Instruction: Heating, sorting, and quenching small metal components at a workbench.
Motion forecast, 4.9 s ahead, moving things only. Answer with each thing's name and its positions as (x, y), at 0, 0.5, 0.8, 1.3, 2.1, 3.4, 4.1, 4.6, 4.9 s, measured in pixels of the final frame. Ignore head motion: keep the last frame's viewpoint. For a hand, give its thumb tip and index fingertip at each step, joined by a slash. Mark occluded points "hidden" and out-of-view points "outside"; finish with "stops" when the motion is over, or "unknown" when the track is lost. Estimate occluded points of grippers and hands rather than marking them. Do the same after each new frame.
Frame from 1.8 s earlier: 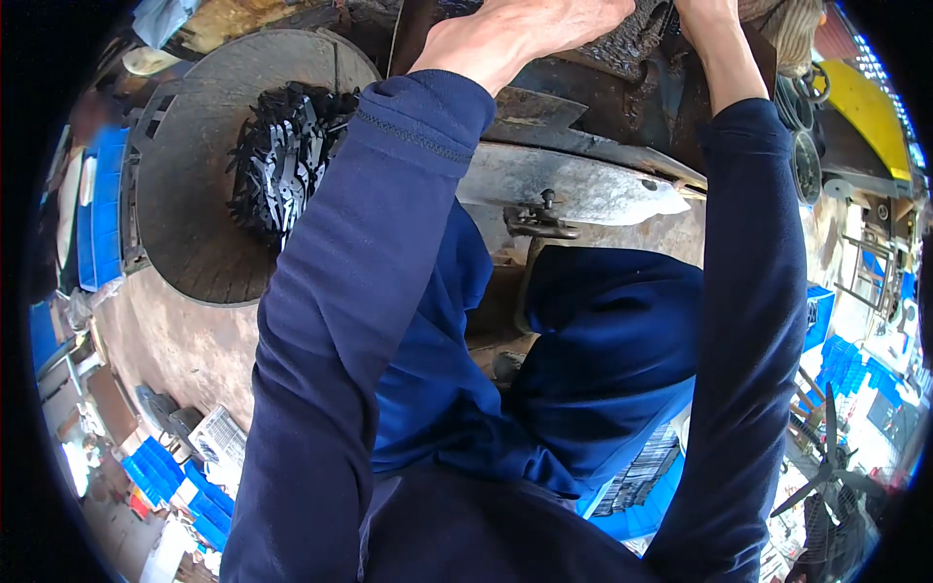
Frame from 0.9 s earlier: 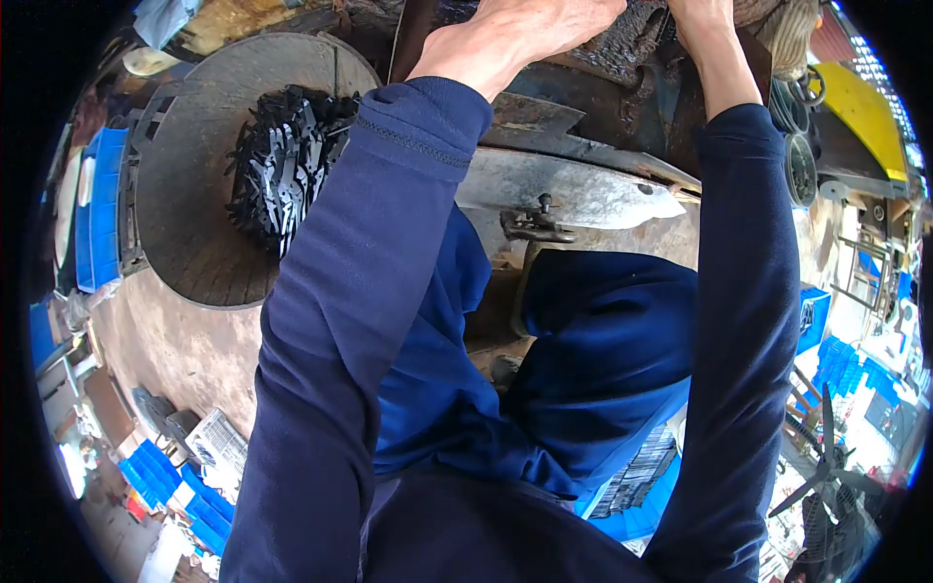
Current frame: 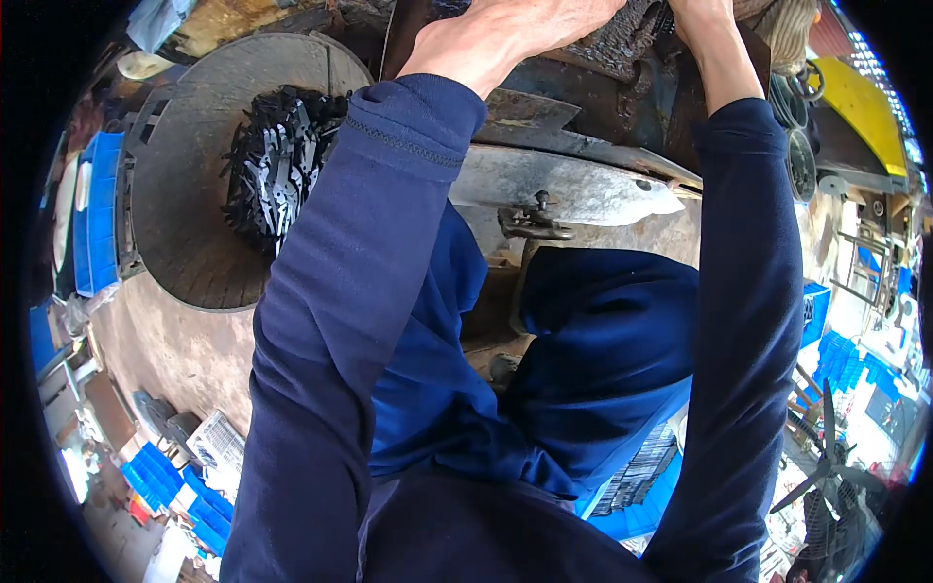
hinged metal clamp with lever handle: (639, 26) (640, 25) (640, 24) (640, 24) (640, 29) (632, 10) (617, 189) (606, 200) (606, 200)
bunch of dark metal shear blades: hidden hidden hidden hidden hidden hidden (631, 194) (708, 134) (718, 117)
dark metal shear blade: hidden hidden hidden hidden hidden hidden outside (550, 18) outside
left hand: outside outside outside outside outside outside outside (539, 22)/(531, 17) outside/(536, 9)
right hand: outside outside outside outside outside outside (621, 196)/(605, 157) (674, 82)/(653, 79) (742, 53)/(718, 39)

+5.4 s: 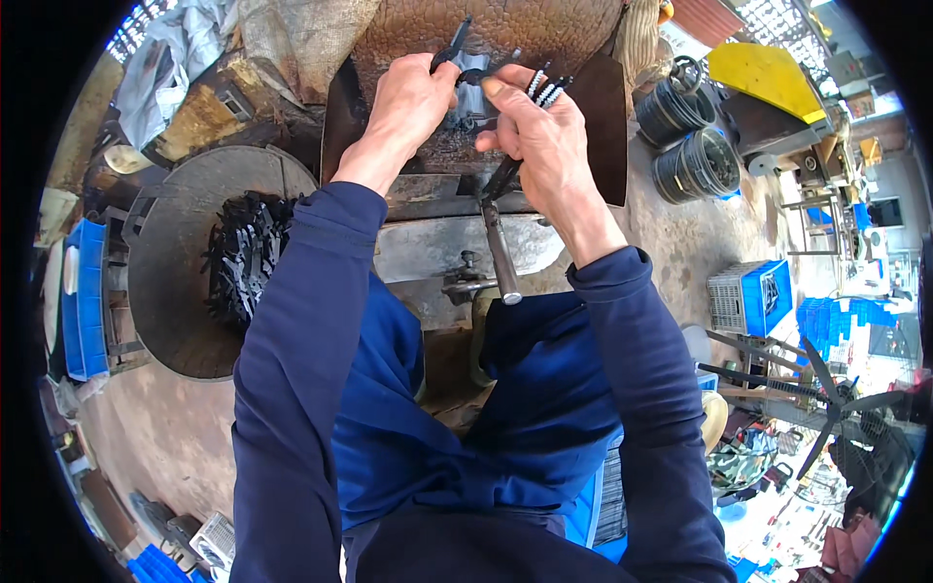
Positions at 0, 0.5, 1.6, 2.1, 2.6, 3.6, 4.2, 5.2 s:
hinged metal clamp with lever handle: (496, 240) (496, 240) (496, 240) (496, 222) (525, 98) (525, 25) (519, 40) (521, 43)
bunch of dark metal shear blades: (522, 138) (548, 136) (588, 168) (530, 247) (590, 86) (560, 22) (559, 38) (562, 40)
dark metal shear blade: (475, 76) (514, 91) hidden hidden hidden hidden hidden hidden
dark metal shear blade: (445, 55) (442, 68) (452, 116) hidden hidden hidden hidden hidden
left hand: (456, 68)/(449, 87) (438, 75)/(439, 83) (439, 107)/(439, 106) (427, 87)/(416, 91) (462, 45)/(457, 46) (448, 42)/(450, 51) (210, 240)/(206, 240) (212, 259)/(211, 256)
right hand: (494, 83)/(490, 80) (534, 73)/(525, 87) (590, 94)/(575, 107) (509, 261)/(493, 230) (529, 80)/(526, 69) outside outside outside

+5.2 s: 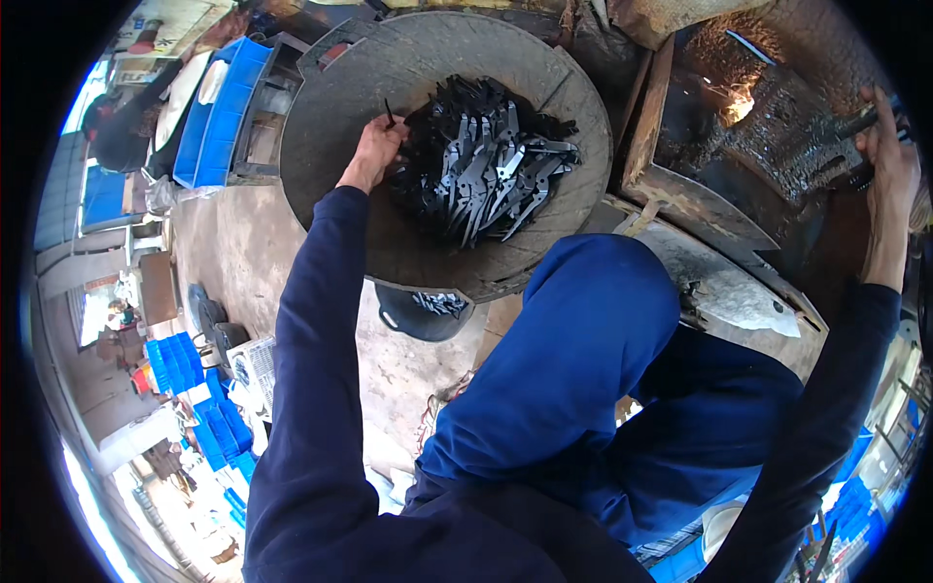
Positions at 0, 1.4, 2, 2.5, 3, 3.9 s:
dark metal shear blade: hidden hidden hidden (389, 132) (399, 123) (412, 104)
left hand: (407, 127)/(406, 122) (414, 158)/(421, 149) (414, 141)/(413, 147) (394, 127)/(388, 129) (396, 127)/(384, 130) (416, 106)/(417, 107)

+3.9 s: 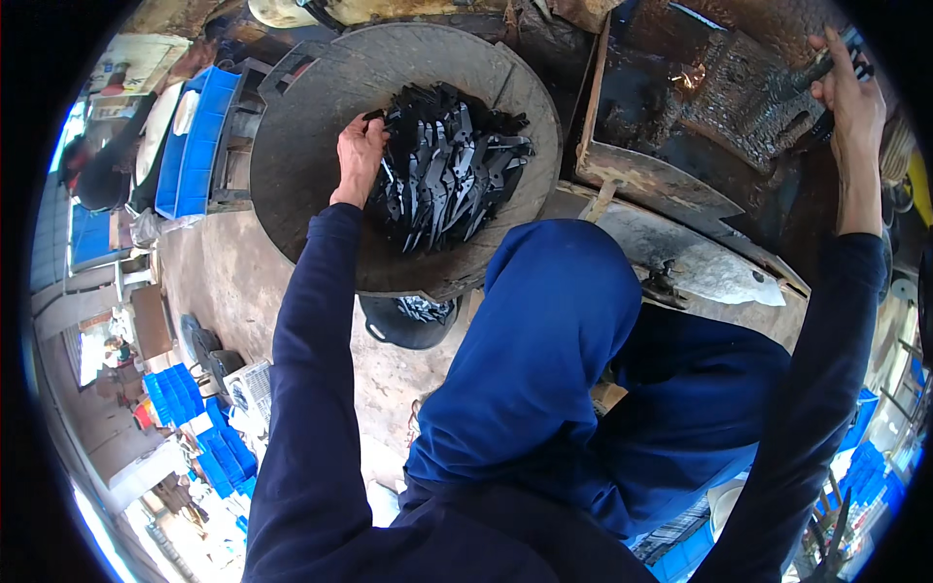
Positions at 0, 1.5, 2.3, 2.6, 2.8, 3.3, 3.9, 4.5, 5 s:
hinged metal clamp with lever handle: (805, 76) (800, 79) (827, 47) (839, 47) (837, 50) (838, 113) (748, 289) (750, 296) (750, 296)
bunch of dark metal shear blades: (834, 108) (829, 117) (852, 72) (855, 74) (858, 75) (873, 154) (747, 312) (832, 271) (840, 240)
dark metal shear blade: hidden hidden hidden hidden hidden hidden hidden (740, 140) (806, 149)
dark metal shear blade: (373, 117) (613, 57) (809, 35) (844, 68) (844, 82) (805, 32) (759, 60) (735, 86) (817, 116)
left hand: (376, 119)/(378, 120) (613, 70)/(623, 74) (808, 48)/(785, 49) (837, 77)/(827, 88) (832, 101)/(819, 105) (800, 49)/(787, 54) (766, 79)/(741, 72) (722, 88)/(714, 78) (822, 136)/(807, 152)
right hand: (828, 31)/(812, 32) (829, 28)/(826, 41) (826, 33)/(818, 37) (827, 38)/(820, 36) (824, 33)/(818, 34) (843, 91)/(827, 82) (743, 315)/(741, 280) (849, 207)/(833, 191) (862, 179)/(845, 165)

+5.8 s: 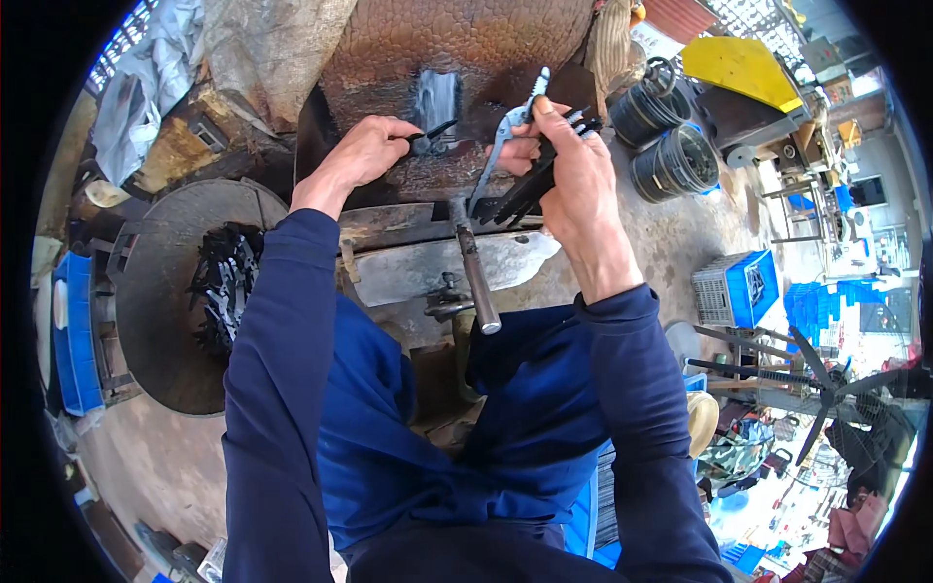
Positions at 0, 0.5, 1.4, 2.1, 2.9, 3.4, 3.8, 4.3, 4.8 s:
hinged metal clamp with lever handle: (472, 262) (472, 262) (479, 231) (495, 28) (471, 51) stops
bunch of dark metal shear blades: (539, 175) (541, 182) (527, 242) (534, 29) (507, 54) (492, 68) stops
left hand: (397, 149)/(415, 139) (415, 130)/(420, 128) (436, 77)/(441, 79) (446, 74)/(455, 78) (210, 167)/(215, 164) (218, 328)/(210, 318) (219, 326)/(210, 327) (196, 308)/(196, 310) (181, 321)/(189, 314)
right hand: (547, 101)/(529, 114) (580, 106)/(557, 119) (490, 257)/(485, 217) outside/(486, 10) outside/(474, 0) stops

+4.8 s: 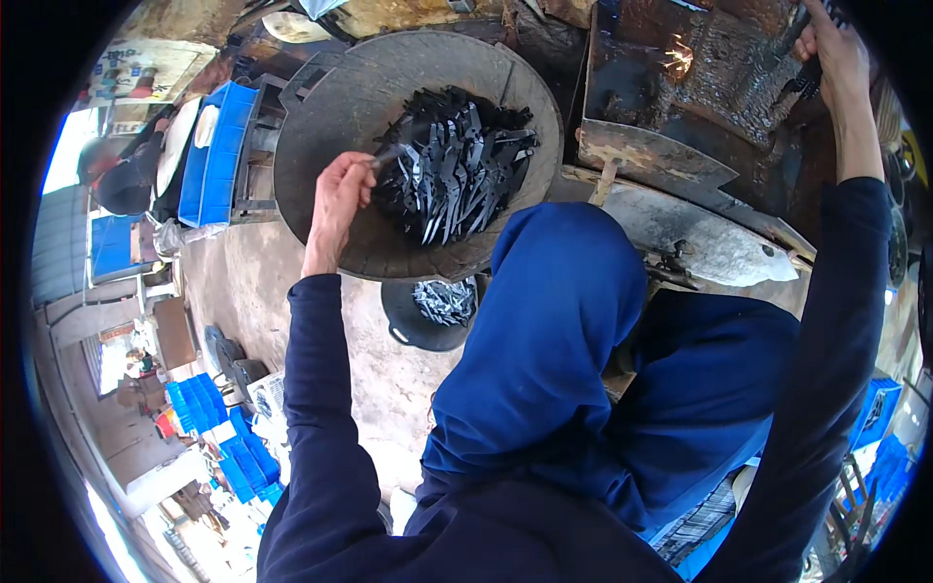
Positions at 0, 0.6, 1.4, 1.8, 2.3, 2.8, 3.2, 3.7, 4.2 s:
dark metal shear blade: hidden hidden hidden hidden hidden (423, 160) (388, 137) (437, 90) (496, 49)
dark metal shear blade: hidden hidden hidden hidden hidden hidden (415, 139) (474, 98) (547, 74)
left hand: (362, 166)/(375, 162) (439, 194)/(427, 181) (450, 189)/(434, 187) (456, 187)/(432, 175) (450, 185)/(431, 175) (423, 151)/(427, 153) (413, 142)/(412, 144) (468, 111)/(474, 102) (549, 88)/(546, 94)

